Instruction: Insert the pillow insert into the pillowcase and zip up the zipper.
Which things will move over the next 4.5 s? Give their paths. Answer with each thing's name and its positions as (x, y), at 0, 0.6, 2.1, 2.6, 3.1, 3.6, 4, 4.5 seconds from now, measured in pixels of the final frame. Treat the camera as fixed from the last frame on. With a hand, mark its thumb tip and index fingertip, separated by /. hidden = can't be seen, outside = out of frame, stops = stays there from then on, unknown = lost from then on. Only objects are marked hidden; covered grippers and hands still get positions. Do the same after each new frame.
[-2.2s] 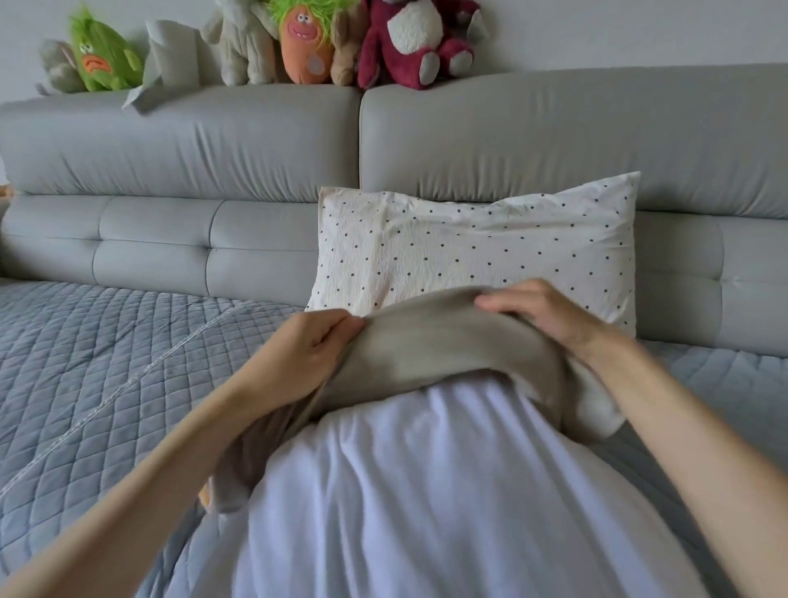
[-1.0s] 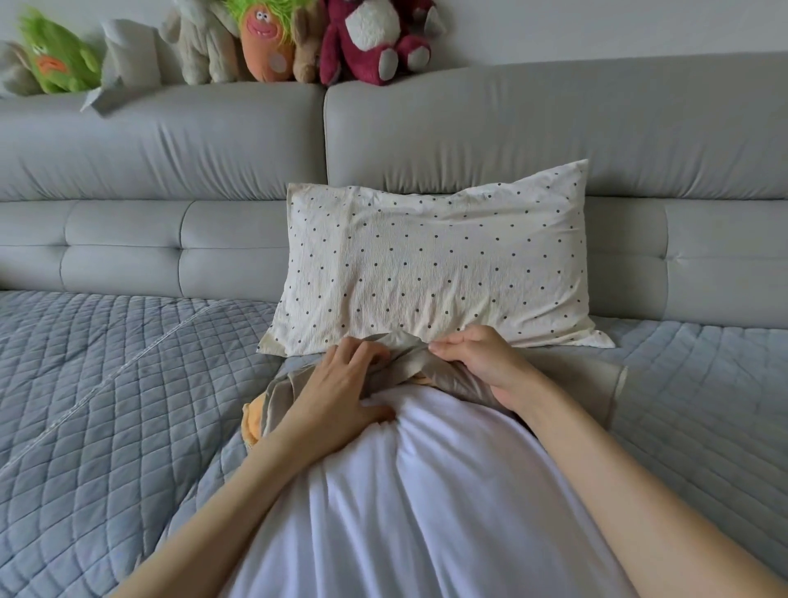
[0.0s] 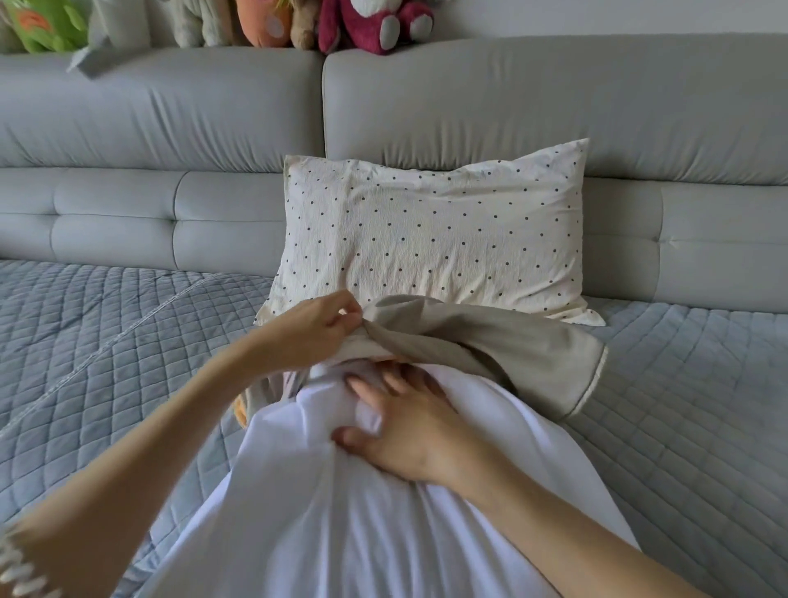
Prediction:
white pillow insert: (394, 487) (408, 534) outside outside (326, 499) (634, 460) (600, 474) (624, 426)
gray and orange pillowcase: (456, 339) (442, 366) (443, 374) (371, 395) (507, 295) (675, 289) (563, 292) (558, 245)
left hand: (360, 311)/(362, 320) (382, 394)/(403, 366) (305, 411)/(299, 402) (272, 559)/(268, 537) (350, 274)/(376, 246) (703, 252)/(715, 243) (512, 366)/(473, 319) (578, 325)/(528, 291)
right hand: (333, 425)/(346, 361) (482, 422)/(474, 420) (335, 564)/(351, 452) (354, 467)/(378, 431) (478, 311)/(447, 317) outside (582, 350)/(583, 298) (633, 292)/(630, 279)

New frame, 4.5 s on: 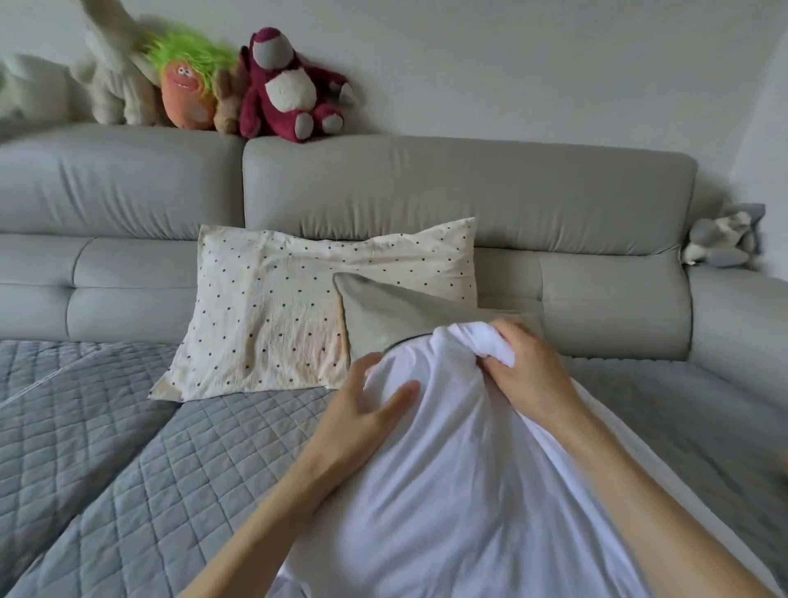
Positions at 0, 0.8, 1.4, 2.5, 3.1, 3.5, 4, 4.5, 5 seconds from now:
white pillow insert: (474, 475) (542, 450) (484, 431) (519, 390) (461, 410) (459, 416) (578, 441) (522, 437) (478, 442)
gray and orange pillowcase: (406, 314) (409, 333) (406, 331) (394, 331) (488, 280) (463, 321) (432, 372) (404, 397) (395, 358)
left hand: (418, 385)/(391, 354) (371, 408)/(396, 358) (410, 414)/(401, 378) (421, 309)/(418, 318) (386, 348)/(370, 310) (436, 234)/(428, 231) (611, 369)/(592, 343) (440, 375)/(440, 387) (426, 295)/(435, 340)
right hand: (483, 351)/(481, 340) (464, 380)/(472, 360) (413, 420)/(396, 344) (486, 293)/(506, 265) (419, 282)/(459, 282) (488, 267)/(519, 291) (555, 311)/(542, 320) (518, 380)/(508, 362) (440, 406)/(451, 407)

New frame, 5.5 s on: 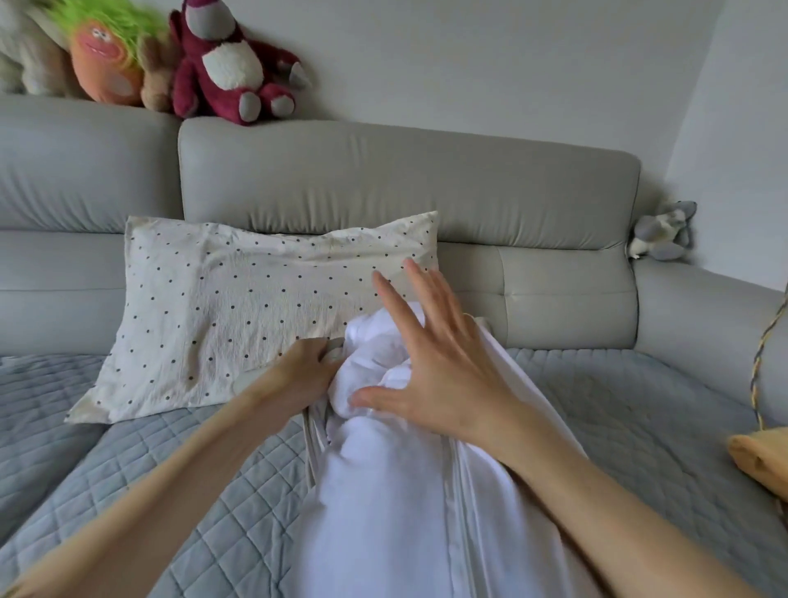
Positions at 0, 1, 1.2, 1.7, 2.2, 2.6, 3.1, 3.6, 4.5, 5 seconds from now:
white pillow insert: (431, 469) (347, 499) (379, 508) (528, 479) (506, 514) (471, 538) (431, 497) (428, 505) (382, 559) (445, 474)
gray and orange pillowcase: (320, 395) (345, 364) (334, 353) (372, 362) (349, 375) (302, 393) (244, 463) (243, 454) (210, 490) (281, 395)
left hand: (345, 355)/(338, 370) (274, 444)/(281, 418) (208, 490)/(271, 438) (496, 413)/(486, 382) (376, 432)/(374, 437) (358, 468)/(375, 465) (298, 494)/(309, 520) (309, 490)/(312, 515) (277, 518)/(292, 537) (375, 401)/(345, 412)
right hand: (344, 390)/(365, 282) (292, 410)/(308, 394) (343, 366)/(355, 374) (427, 384)/(451, 319) (440, 446)/(442, 366) (383, 537)/(352, 462) (316, 472)/(302, 441) (291, 453)/(311, 445) (293, 551)/(279, 481) (382, 405)/(374, 361)

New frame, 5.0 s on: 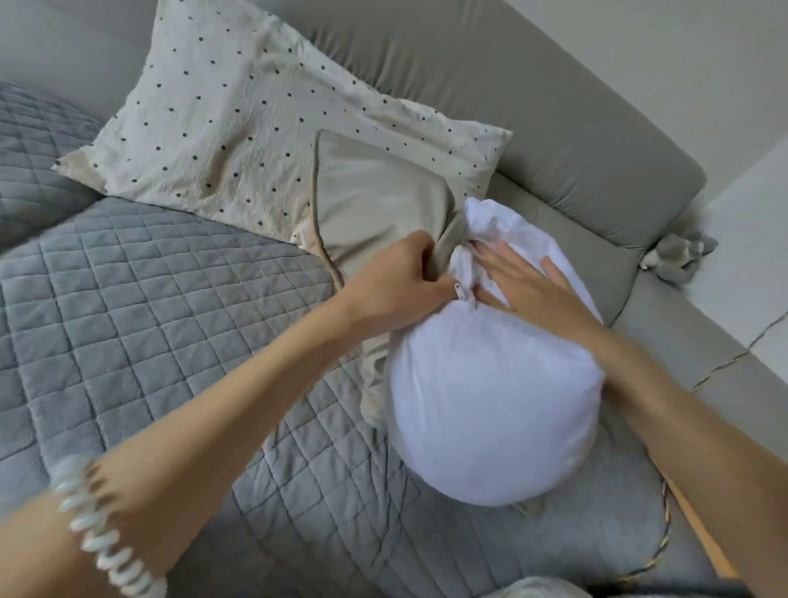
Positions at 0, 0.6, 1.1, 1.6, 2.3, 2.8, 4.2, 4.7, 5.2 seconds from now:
white pillow insert: (492, 364) (509, 321) (496, 175) (454, 129) (377, 122) (329, 139) (354, 162) (254, 233) (285, 204)
gray and orange pillowcase: (376, 228) (401, 311) (442, 307) (442, 266) (427, 267) (418, 268) (462, 352) (449, 372) (456, 353)
left hand: (452, 276)/(427, 273) (426, 320)/(404, 304) (420, 283)/(443, 260) (383, 238)/(410, 223) (372, 213)/(380, 213) (335, 209)/(353, 228) (412, 229)/(371, 251) (372, 290)/(370, 277) (408, 280)/(436, 215)
right hand: (464, 282)/(455, 240) (630, 267)/(616, 243) (483, 247)/(538, 192) (455, 188)/(495, 135) (383, 184)/(404, 143) (317, 191)/(332, 166) (419, 269)/(423, 277) (393, 336)/(388, 316) (453, 272)/(440, 260)

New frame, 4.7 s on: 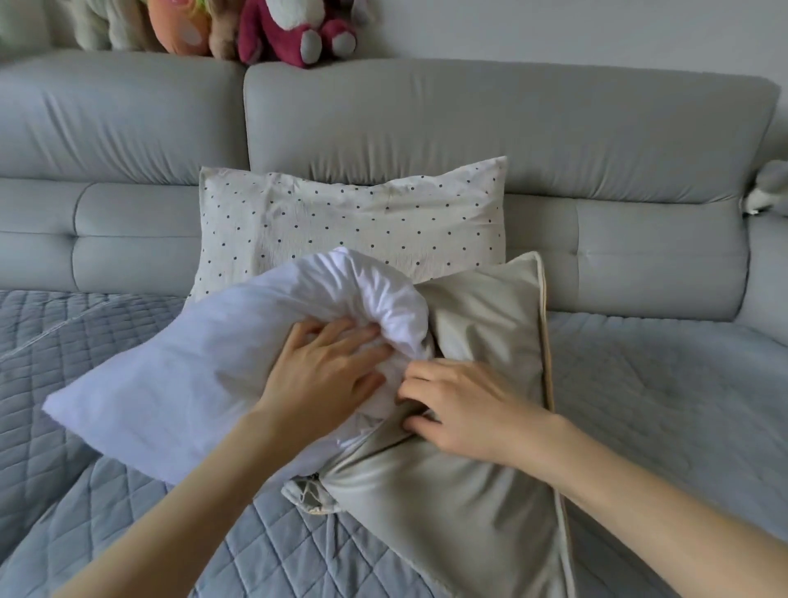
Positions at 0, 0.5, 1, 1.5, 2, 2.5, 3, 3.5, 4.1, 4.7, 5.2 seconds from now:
white pillow insert: (259, 364) (275, 331) (273, 351) (277, 355) (383, 292) (347, 287) (372, 257) (592, 307) (507, 369) (427, 372) (443, 375)
gray and orange pillowcase: (462, 444) (472, 417) (464, 402) (458, 428) (494, 426) (460, 402) (453, 398) (505, 427) (452, 473) (438, 483) (449, 374)
left hand: (375, 376)/(378, 361) (405, 355)/(419, 282) (415, 359)/(423, 371) (350, 416)/(366, 392) (466, 309)/(477, 315) (315, 264)/(237, 226) (311, 202)/(306, 184) (591, 253)/(548, 222) (413, 311)/(409, 334) (324, 284)/(329, 282) (352, 306)/(359, 305)
right hand: (403, 418)/(399, 396) (456, 329)/(441, 321) (433, 325)/(422, 326) (385, 385)/(387, 358) (468, 342)/(486, 325) (352, 238)/(377, 162) (318, 167)/(379, 190) (543, 234)/(582, 121) (503, 350)/(524, 317) (366, 361)/(405, 352) (359, 321)/(354, 294)

